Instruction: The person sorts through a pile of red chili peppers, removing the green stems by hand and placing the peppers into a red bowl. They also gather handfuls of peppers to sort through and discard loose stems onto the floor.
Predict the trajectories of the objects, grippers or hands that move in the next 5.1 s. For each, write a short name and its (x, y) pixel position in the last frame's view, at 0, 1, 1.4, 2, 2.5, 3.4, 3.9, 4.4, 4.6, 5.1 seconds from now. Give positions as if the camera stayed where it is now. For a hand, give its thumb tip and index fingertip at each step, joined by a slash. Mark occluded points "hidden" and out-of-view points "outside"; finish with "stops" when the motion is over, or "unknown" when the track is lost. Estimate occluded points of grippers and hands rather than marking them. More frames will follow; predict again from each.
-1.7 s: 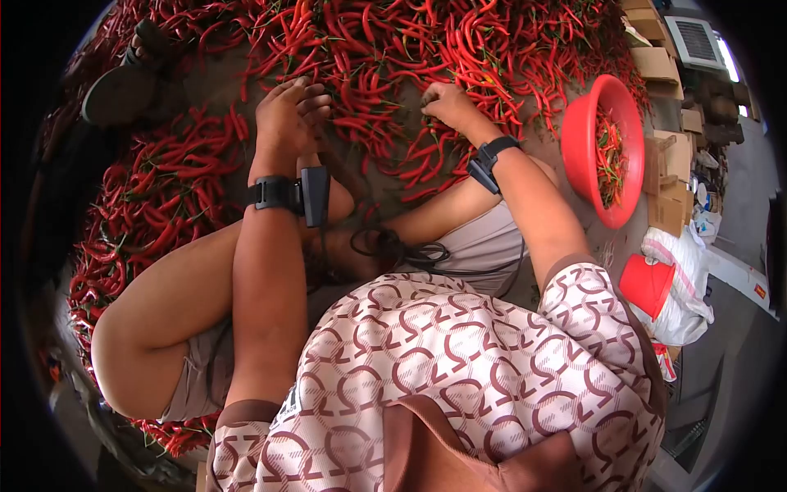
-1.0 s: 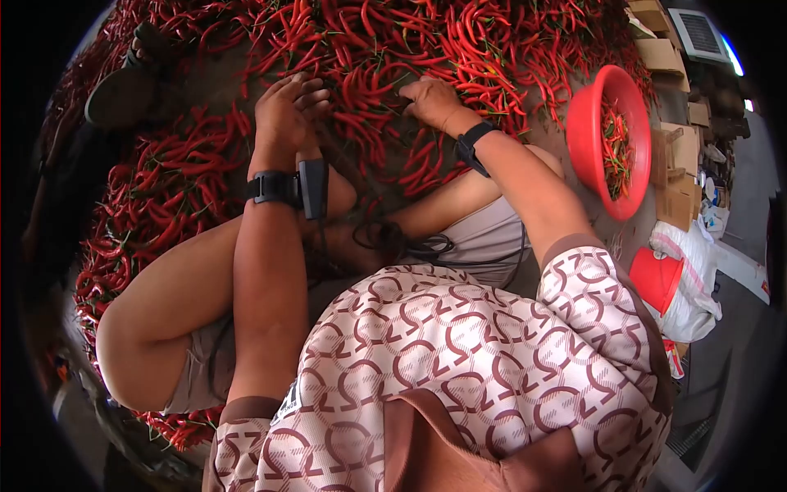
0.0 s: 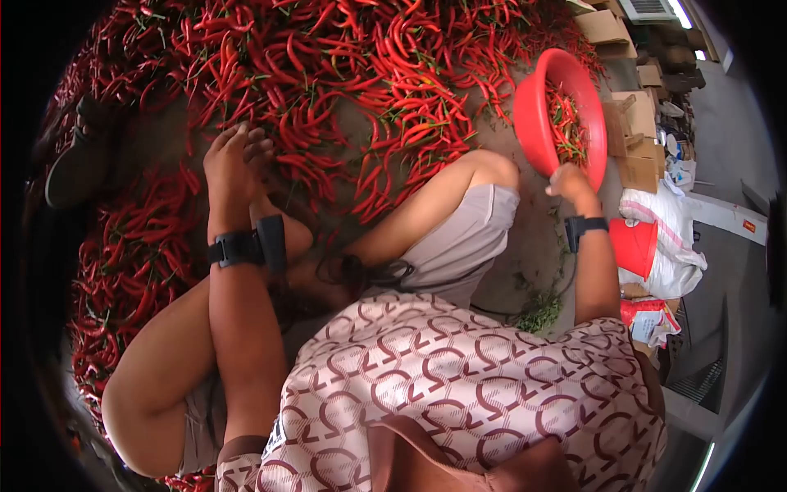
red-orange chili pepper: hidden (435, 87) (502, 55) hidden hidden hidden hidden hidden hidden hidden
left hand: (241, 128)/(245, 123) (238, 128)/(242, 123) (239, 128)/(242, 124) (240, 127)/(243, 123) (241, 128)/(245, 124) (239, 127)/(242, 125) (238, 128)/(244, 123) (239, 127)/(242, 124) (234, 128)/(236, 123) (224, 129)/(225, 127)
right hand: (546, 182)/(547, 176) (448, 96)/(444, 92) (516, 82)/(512, 81) (385, 123)/(404, 91) (448, 127)/(451, 118) (440, 100)/(446, 106) (452, 78)/(446, 76) (389, 116)/(397, 106) (376, 153)/(375, 124) (309, 109)/(305, 79)

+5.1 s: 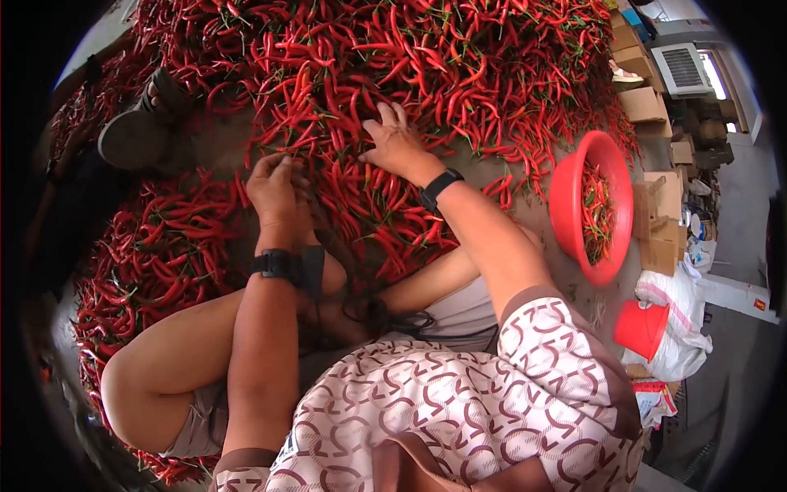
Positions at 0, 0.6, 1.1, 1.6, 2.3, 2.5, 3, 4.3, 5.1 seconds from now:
curved orange-red chili pepper: hidden (419, 155) (430, 138) (590, 160) hidden hidden hidden hidden hidden
small bunch of red chilies: hidden hidden hidden hidden hidden (409, 159) (475, 170) hidden hidden
right hand: (368, 158)/(370, 127) (429, 148)/(430, 150) (430, 150)/(430, 152) (590, 158)/(582, 153) (364, 188)/(366, 164) (416, 175)/(417, 165) (467, 162)/(462, 154) (454, 155)/(454, 147) (449, 207)/(438, 198)

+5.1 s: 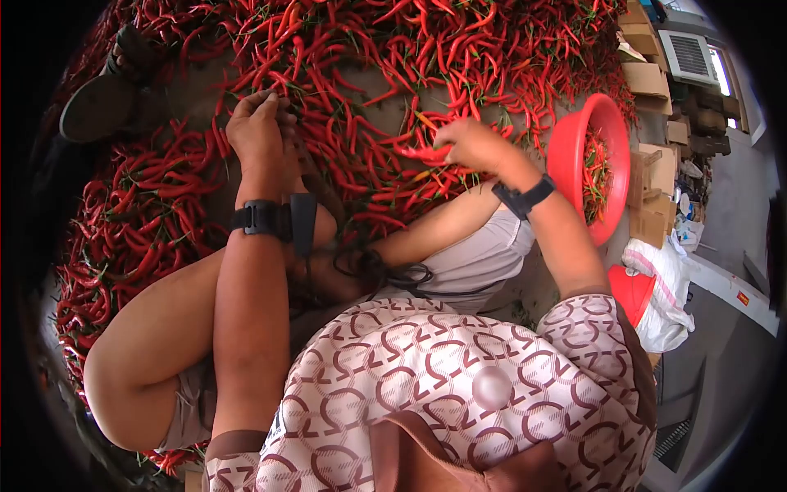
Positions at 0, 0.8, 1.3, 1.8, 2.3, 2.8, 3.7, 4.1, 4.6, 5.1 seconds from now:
left hand: (273, 93)/(273, 92) (257, 100)/(253, 99) (263, 99)/(261, 97) (264, 98)/(264, 97) (268, 96)/(267, 95) (267, 96)/(267, 95) (272, 93)/(273, 93) (271, 93)/(271, 92) (267, 95)/(267, 94) (264, 96)/(265, 95)
right hand: (451, 153)/(439, 143) (254, 95)/(249, 80) (395, 122)/(378, 105) (457, 130)/(451, 120) (309, 75)/(318, 32) (348, 86)/(337, 67) (353, 60)/(365, 37) (340, 102)/(345, 71) (425, 76)/(418, 63) (438, 69)/(429, 57)

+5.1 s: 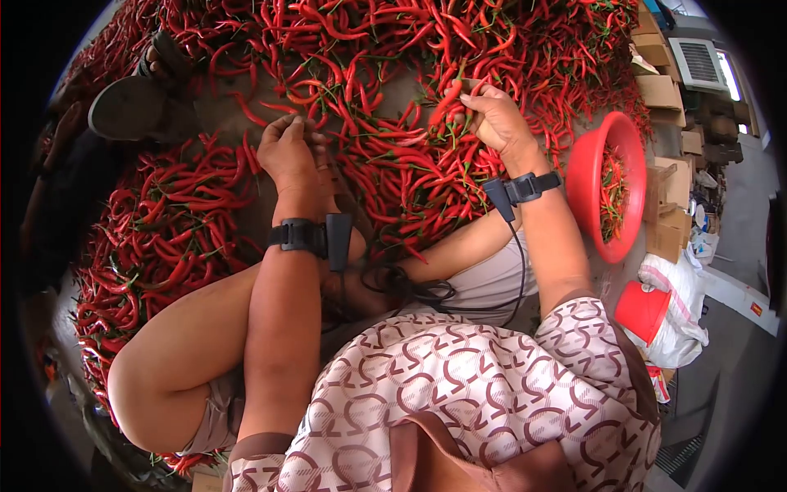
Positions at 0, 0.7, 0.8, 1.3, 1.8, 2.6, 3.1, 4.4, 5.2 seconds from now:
red chili pepper with green stem: (445, 105) (460, 112) (442, 118) hidden hidden hidden hidden hidden hidden
right hand: (464, 96)/(455, 83) (461, 108)/(453, 89) (456, 114)/(449, 99) (320, 108)/(309, 102) (416, 86)/(413, 83) (429, 74)/(434, 56) (443, 57)/(442, 59) (522, 85)/(526, 88) (500, 62)/(495, 67)

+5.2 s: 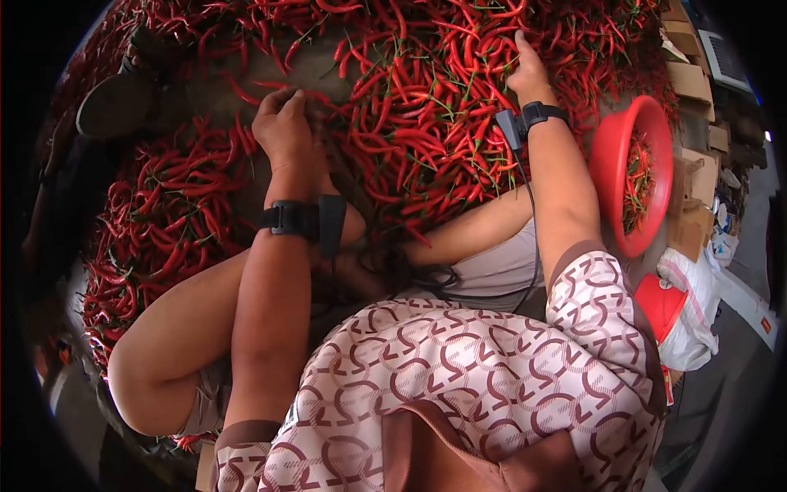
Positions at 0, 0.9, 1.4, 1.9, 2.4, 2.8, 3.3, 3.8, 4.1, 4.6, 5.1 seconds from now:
large handful of red chilies: (494, 59) (455, 40) (428, 24) (417, 104) hidden hidden hidden hidden hidden hidden hidden
small bunch of red chilies: hidden hidden hidden hidden hidden (391, 45) (421, 79) hidden hidden hidden hidden
left hand: (301, 91)/(298, 90) (301, 88)/(299, 87) (299, 89)/(300, 89) (293, 90)/(293, 89) (294, 89)/(295, 89) (293, 91)/(294, 90) (292, 91)/(293, 90) (291, 92)/(293, 92) (290, 94)/(290, 90) (293, 92)/(293, 89) (410, 198)/(392, 179)
right hand: (518, 31)/(513, 37) (477, 11)/(465, 16) (434, 59)/(440, 27) (476, 90)/(465, 61) (380, 21)/outside (373, 47)/(388, 17) (430, 102)/(410, 93) (489, 100)/(480, 64) (422, 155)/(410, 124) (520, 105)/(525, 91) (518, 178)/(527, 172)

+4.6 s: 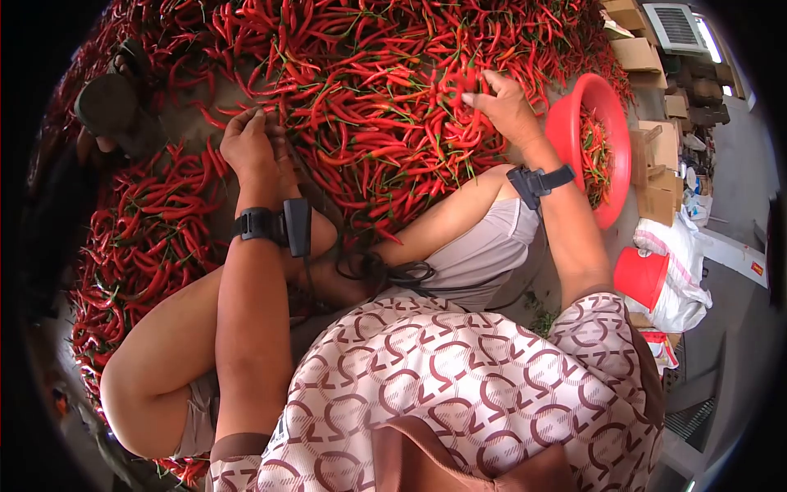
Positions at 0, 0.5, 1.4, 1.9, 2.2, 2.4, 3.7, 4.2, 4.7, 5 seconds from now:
double handful of red chilies: hidden (423, 178) (426, 154) (410, 100) (363, 104) hidden hidden hidden hidden hidden
left hand: (259, 111)/(258, 109) (375, 198)/(357, 184) (428, 173)/(425, 162) (310, 143)/(303, 133) (329, 159)/(326, 152) (299, 144)/(298, 145) (295, 135)/(298, 139) (297, 137)/(299, 137) (293, 140)/(294, 137) (288, 136)/(293, 137)
right hand: (464, 96)/(467, 84) (477, 169)/(484, 163) (437, 148)/(433, 145) (462, 98)/(458, 92) (374, 81)/(372, 74) (345, 95)/(347, 85) (406, 69)/(399, 64) (376, 98)/(380, 80) (346, 111)/(351, 99) (380, 89)/(387, 83)

